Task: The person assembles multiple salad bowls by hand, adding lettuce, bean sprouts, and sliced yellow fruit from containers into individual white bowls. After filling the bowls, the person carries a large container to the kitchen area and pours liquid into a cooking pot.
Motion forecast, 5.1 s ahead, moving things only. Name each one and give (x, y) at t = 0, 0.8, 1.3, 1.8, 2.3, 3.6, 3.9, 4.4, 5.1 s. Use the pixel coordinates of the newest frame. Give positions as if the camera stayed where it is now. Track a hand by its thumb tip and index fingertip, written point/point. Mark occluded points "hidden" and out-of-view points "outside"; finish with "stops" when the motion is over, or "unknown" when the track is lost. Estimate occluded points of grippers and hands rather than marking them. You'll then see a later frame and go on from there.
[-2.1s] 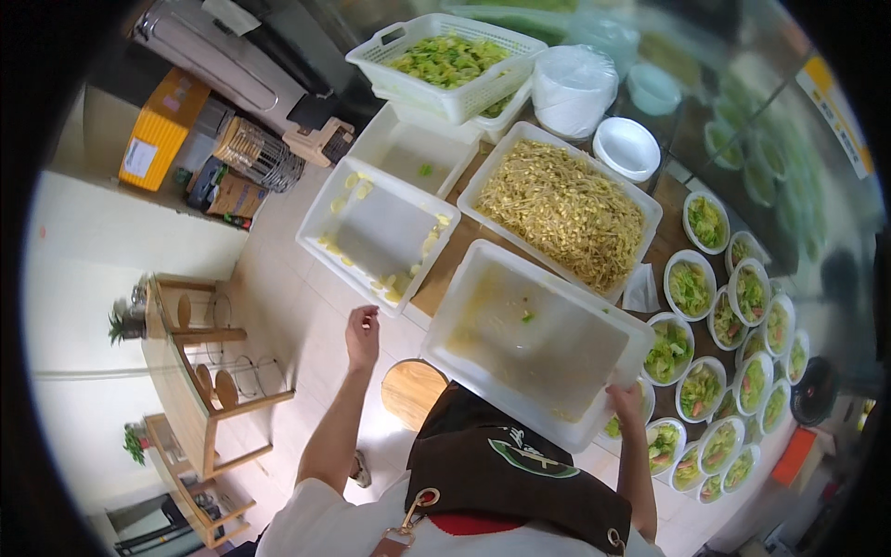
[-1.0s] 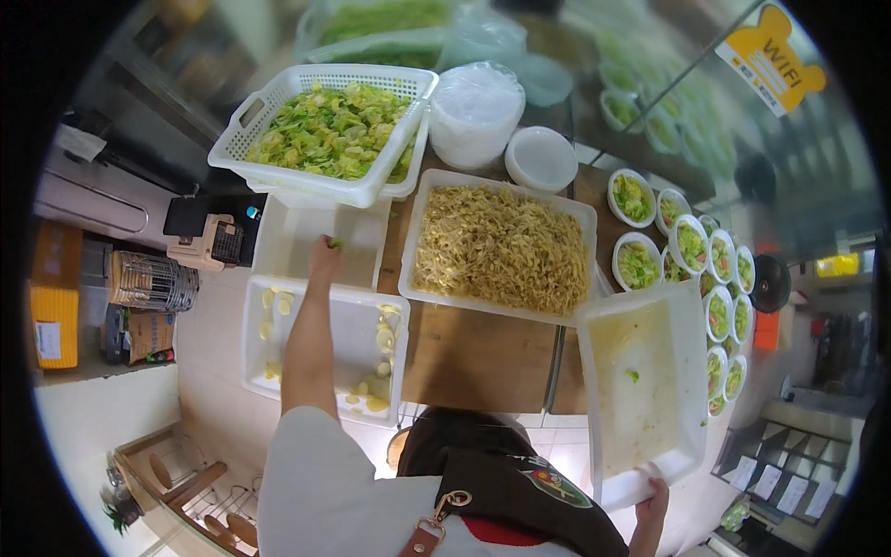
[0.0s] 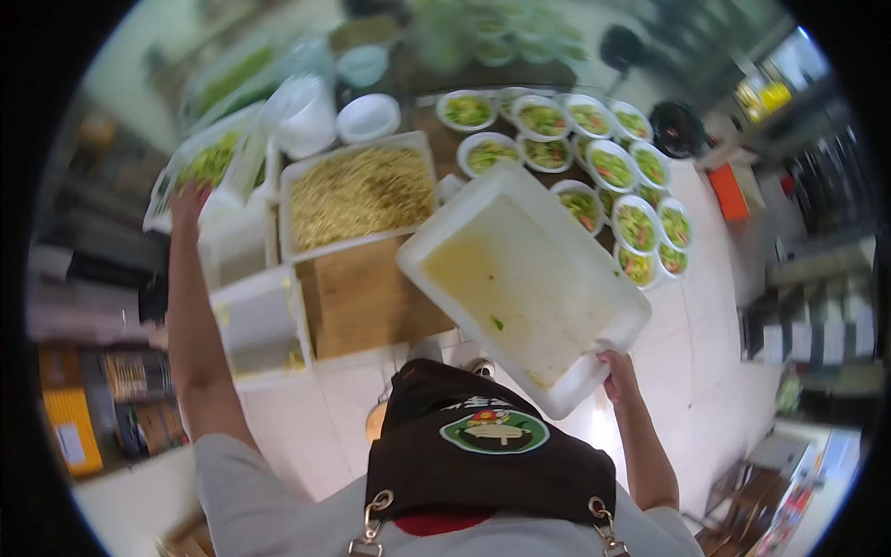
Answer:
white plastic tray with yellow residue: (523, 287) (648, 350) (697, 369) (749, 365) (774, 352) (778, 280) (782, 260) (781, 238) (769, 189)
small green vegetable scraps: (497, 323) (607, 410) (672, 416) (738, 413) (756, 387) (776, 311) (780, 292) (784, 264) (771, 198)
left hand: (213, 175)/(212, 170) (674, 329)/(683, 324) (732, 402)/(735, 402) (754, 344)/(758, 343) (758, 353)/(757, 352) (779, 291)/(779, 289) (786, 292)/(785, 288) (784, 265)/(782, 262) (764, 150)/(766, 146)
right hand: (602, 358)/(599, 344) (638, 433)/(635, 427) (682, 438)/(676, 432) (734, 420)/(729, 416) (760, 397)/(757, 394) (783, 320)/(779, 326) (788, 299)/(785, 302) (788, 273)/(785, 274) (785, 216)/(782, 217)

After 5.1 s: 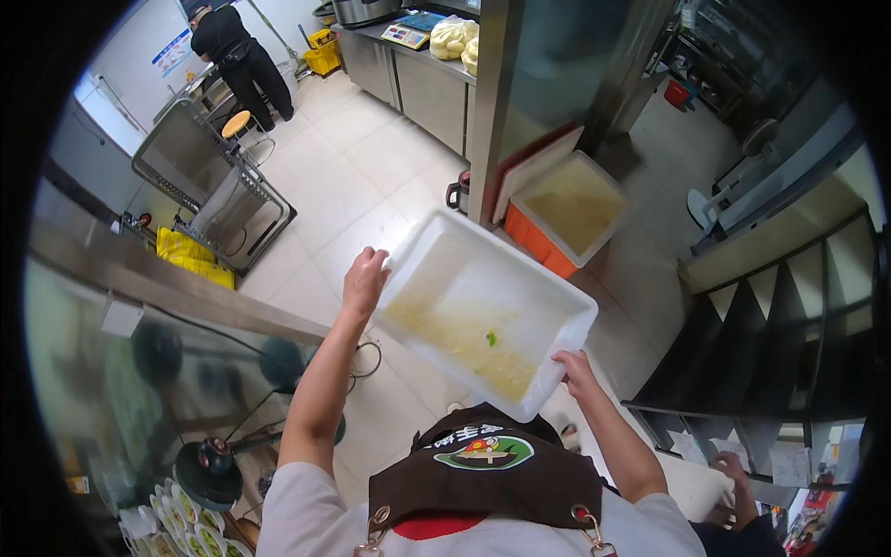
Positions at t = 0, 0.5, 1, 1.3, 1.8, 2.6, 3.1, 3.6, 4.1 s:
white plastic tray with yellow residue: (482, 315) (372, 223) (312, 170) (291, 142) (295, 107) (351, 97) (386, 133) (456, 235) (540, 339)
small green vegetable scraps: (491, 338) (398, 233) (359, 175) (339, 144) (318, 109) (325, 121) (330, 162) (387, 231) (492, 284)
left hand: (385, 272)/(383, 259) (357, 188)/(351, 186) (297, 122)/(291, 120) (327, 118)/(326, 118) (294, 109)/(292, 108) (298, 91)/(302, 92) (344, 138)/(359, 139) (416, 208)/(433, 217) (533, 280)/(540, 300)
right hand: (553, 356)/(553, 351) (446, 224)/(444, 225) (372, 157)/(372, 160) (346, 132)/(347, 135) (337, 99)/(338, 101) (348, 120)/(357, 122) (345, 173)/(354, 176) (383, 255)/(394, 267) (449, 370)/(451, 383)

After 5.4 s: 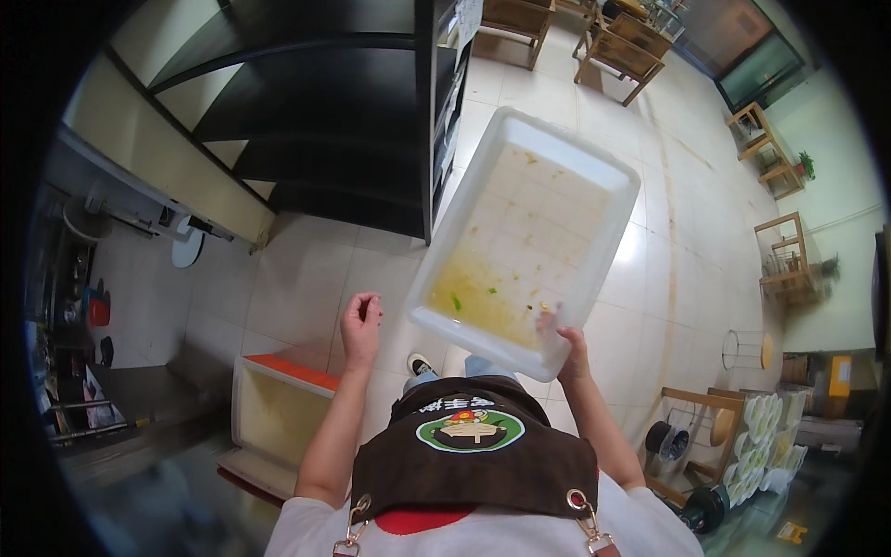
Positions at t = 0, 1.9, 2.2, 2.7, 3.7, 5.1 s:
white plastic tray with yellow residue: (526, 242) (266, 285) (213, 297) (149, 309) (89, 312) (67, 273)
small green vegetable scraps: (457, 301) (299, 321) (212, 319) (160, 345) hidden (60, 290)
left hand: (377, 303)/(382, 299) (310, 320)/(311, 317) (208, 311)/(213, 307) (162, 339)/(162, 335) (80, 315)/(83, 318) (62, 286)/(61, 286)
right hand: (562, 330)/(552, 309) (329, 306)/(326, 295) (266, 297)/(263, 288) (175, 287)/(178, 288) (98, 291)/(100, 293) (71, 262)/(73, 264)

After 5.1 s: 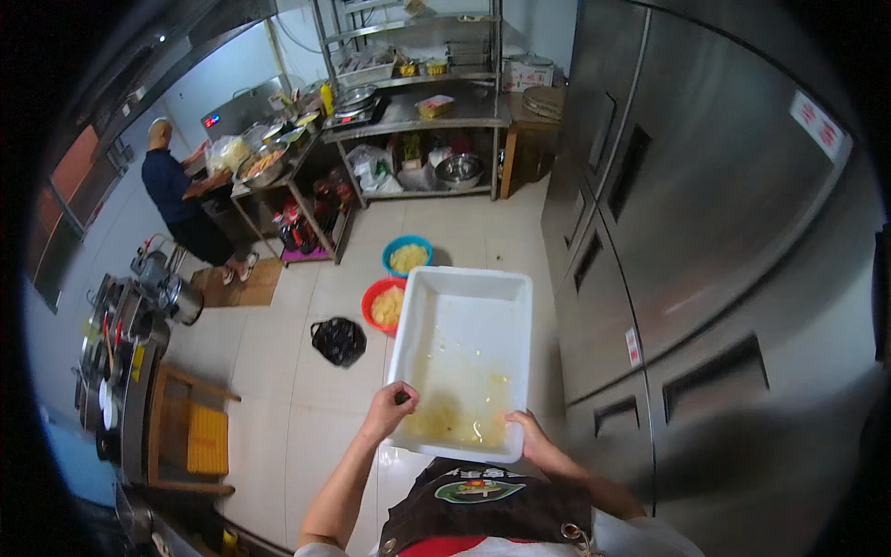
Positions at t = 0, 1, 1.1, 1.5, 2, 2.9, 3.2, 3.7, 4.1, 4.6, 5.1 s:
white plastic tray with yellow residue: (461, 362) (493, 138) (499, 131) (516, 114) (529, 119) (545, 97) (548, 96) (551, 105) (553, 101) stops
small green vegetable scraps: (402, 397) (488, 116) (496, 103) (551, 77) hidden hidden hidden hidden hidden hidden hidden
left hand: (418, 398)/(417, 399) (495, 120)/(496, 119) (502, 105)/(503, 105) (555, 80)/(555, 80) (584, 109)/(588, 106) (529, 112)/(530, 111) (542, 117)/(543, 118) (571, 95)/(572, 94) (574, 94)/(577, 93) (563, 95)/(565, 94) (564, 101)/(565, 100)
right hand: (508, 417)/(500, 407) (517, 161)/(510, 164) (517, 152)/(513, 156) (522, 130)/(523, 133) (536, 130)/(538, 140) (547, 108)/(548, 112) (547, 106)/(549, 111) (547, 117)/(549, 122) (549, 113)/(553, 118) stops

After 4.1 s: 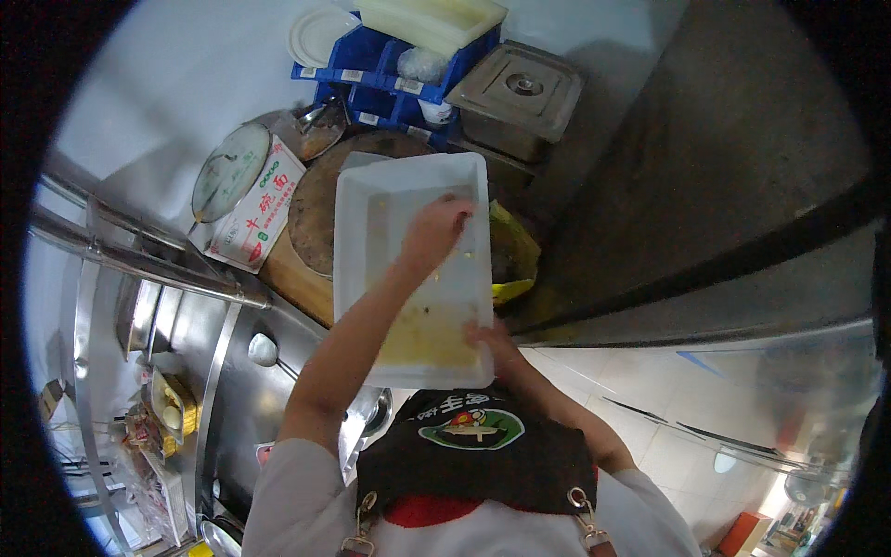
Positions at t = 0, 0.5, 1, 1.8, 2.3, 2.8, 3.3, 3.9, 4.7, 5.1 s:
left hand: (464, 231)/(469, 222) (451, 264)/(450, 257) (424, 237)/(419, 228) (503, 246)/(514, 227) (460, 320)/(459, 311) (407, 347)/(406, 343) (401, 351)/(402, 350) (515, 241)/(522, 236) (414, 341)/(400, 328) (464, 341)/(456, 325)

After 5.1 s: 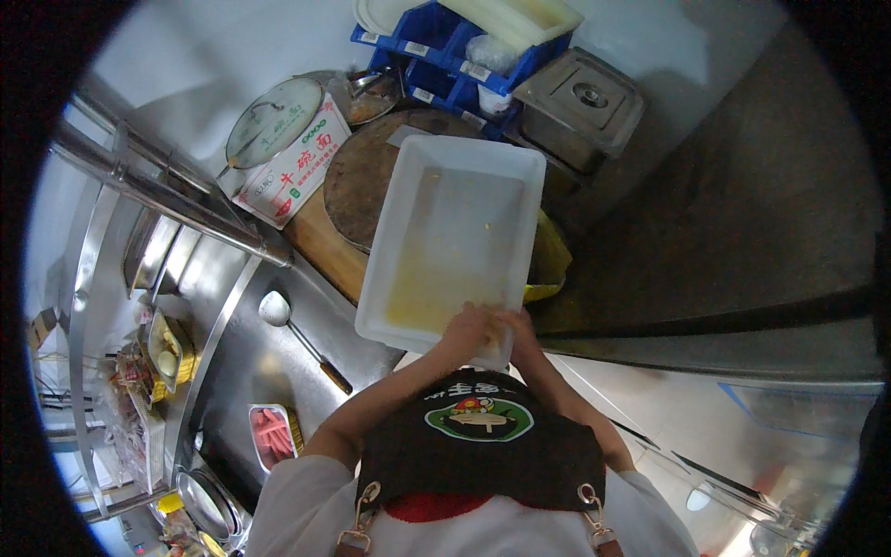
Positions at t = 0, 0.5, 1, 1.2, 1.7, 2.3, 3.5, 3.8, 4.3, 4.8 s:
white plastic tray with yellow residue: (452, 249) (451, 249) (442, 248) (439, 243) (444, 247) (446, 256) (429, 266) (432, 266) (427, 272) (434, 265)
left hand: (489, 336)/(484, 318) (487, 287)/(486, 285) (480, 242)/(484, 235) (417, 297)/(411, 282) (493, 329)/(490, 320) (522, 246)/(524, 238) (392, 201)/(390, 195) (427, 226)/(420, 217) (447, 267)/(446, 261) (507, 227)/(513, 211)
right hand: (498, 314)/(496, 301) (497, 315)/(493, 305) (489, 314)/(489, 302) (488, 309)/(486, 293) (492, 311)/(489, 298) (493, 317)/(489, 307) (485, 331)/(478, 316) (486, 334)/(481, 315) (483, 339)/(480, 321) (487, 330)/(485, 318)

